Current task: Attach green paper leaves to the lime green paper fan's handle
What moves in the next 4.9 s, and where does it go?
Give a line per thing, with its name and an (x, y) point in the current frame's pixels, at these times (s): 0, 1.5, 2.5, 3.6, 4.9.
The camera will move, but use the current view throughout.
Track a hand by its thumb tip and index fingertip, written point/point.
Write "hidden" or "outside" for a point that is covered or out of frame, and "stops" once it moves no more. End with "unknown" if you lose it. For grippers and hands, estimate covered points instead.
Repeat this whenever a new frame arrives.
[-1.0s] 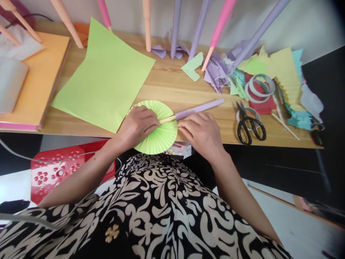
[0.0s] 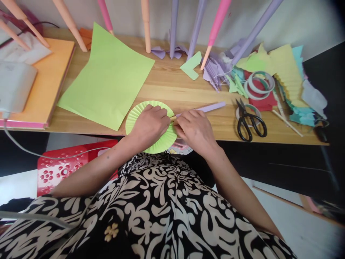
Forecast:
left hand: (168, 121)/(163, 127) (161, 117)/(158, 124) (165, 119)/(159, 126) (162, 117)/(161, 123) (169, 118)/(165, 125)

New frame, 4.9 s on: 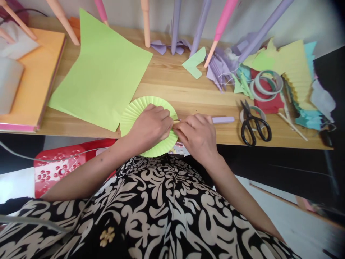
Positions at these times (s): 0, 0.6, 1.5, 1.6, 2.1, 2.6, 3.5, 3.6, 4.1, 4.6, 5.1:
left hand: (169, 121)/(165, 128) (167, 120)/(164, 127) (167, 118)/(163, 125) (169, 118)/(164, 125) (175, 119)/(169, 126) (175, 120)/(169, 126) (177, 123)/(169, 128) (177, 122)/(171, 127) (168, 120)/(163, 125) (165, 121)/(163, 124) (165, 118)/(161, 124)
right hand: (175, 126)/(176, 130) (177, 126)/(178, 128) (185, 122)/(185, 127) (186, 122)/(186, 127) (183, 124)/(182, 127) (184, 125)/(185, 129) (183, 127)/(183, 132) (182, 127)/(182, 132) (183, 127)/(181, 131) (180, 128)/(178, 131) (190, 126)/(188, 130)

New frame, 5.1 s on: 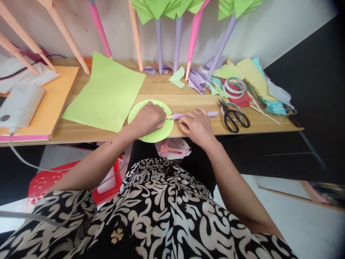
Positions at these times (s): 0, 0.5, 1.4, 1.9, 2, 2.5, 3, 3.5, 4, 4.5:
lime green pleated paper fan with purple handle: (167, 117) (166, 119) (170, 122) (168, 121) (167, 120) (166, 116) (170, 51) (161, 58) (160, 56) (162, 50)
left hand: (161, 118)/(158, 123) (130, 112)/(131, 114) (123, 118)/(124, 122) (123, 117)/(123, 121) (124, 116)/(124, 121) (119, 113)/(119, 118) (151, 86)/(152, 93) (170, 77)/(169, 86) (167, 77)/(168, 83) (168, 76)/(170, 81)
right hand: (182, 121)/(181, 126) (188, 117)/(188, 110) (189, 114)/(187, 111) (188, 116)/(187, 111) (186, 117)/(186, 112) (186, 117)/(185, 115) (184, 78)/(176, 93) (172, 90)/(166, 96) (169, 98)/(163, 104) (171, 96)/(164, 102)

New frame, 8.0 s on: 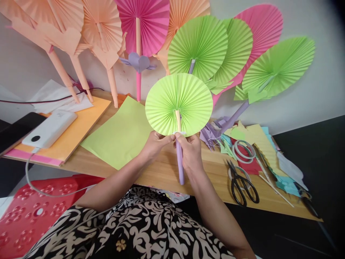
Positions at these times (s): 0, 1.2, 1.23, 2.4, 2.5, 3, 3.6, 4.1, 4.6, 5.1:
left hand: (179, 135)/(175, 139) (176, 131)/(174, 134) (176, 131)/(174, 134) (177, 131)/(174, 132) (179, 132)/(174, 134) (176, 131)/(173, 134) (175, 129)/(172, 129) (175, 130)/(171, 132) (176, 131)/(172, 136) (175, 130)/(172, 130)
right hand: (175, 132)/(179, 135) (179, 153)/(173, 150) (179, 153)/(173, 151) (176, 155)/(170, 161) (177, 155)/(172, 161) (180, 155)/(173, 162) (176, 155)/(170, 163) stops

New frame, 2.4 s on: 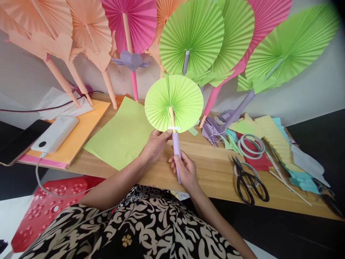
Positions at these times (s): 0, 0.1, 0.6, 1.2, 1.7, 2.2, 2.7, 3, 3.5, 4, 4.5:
right hand: (174, 154)/(170, 160) (176, 154)/(171, 160) (178, 153)/(172, 161) (175, 154)/(170, 162) (175, 155)/(169, 162) (176, 154)/(171, 162) (175, 155)/(170, 162) (181, 151)/(173, 147) (176, 131)/(177, 133) (176, 132)/(177, 136) (177, 151)/(175, 143)

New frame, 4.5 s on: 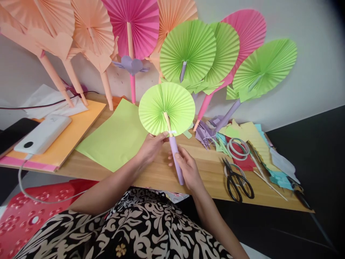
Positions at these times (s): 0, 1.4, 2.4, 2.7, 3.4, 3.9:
lime green pleated paper fan with purple handle: (169, 124) (173, 125) (152, 116) (158, 115) (165, 135) (165, 142)
left hand: (170, 132)/(168, 132) (173, 139)/(170, 140) (171, 131)/(172, 132) (177, 136)/(177, 135) (169, 176)/(169, 177) (163, 175)/(164, 178)
right hand: (174, 152)/(172, 145) (178, 156)/(171, 156) (209, 167)/(196, 162) (186, 179)/(179, 168) (182, 194)/(181, 196) (200, 185)/(197, 178)

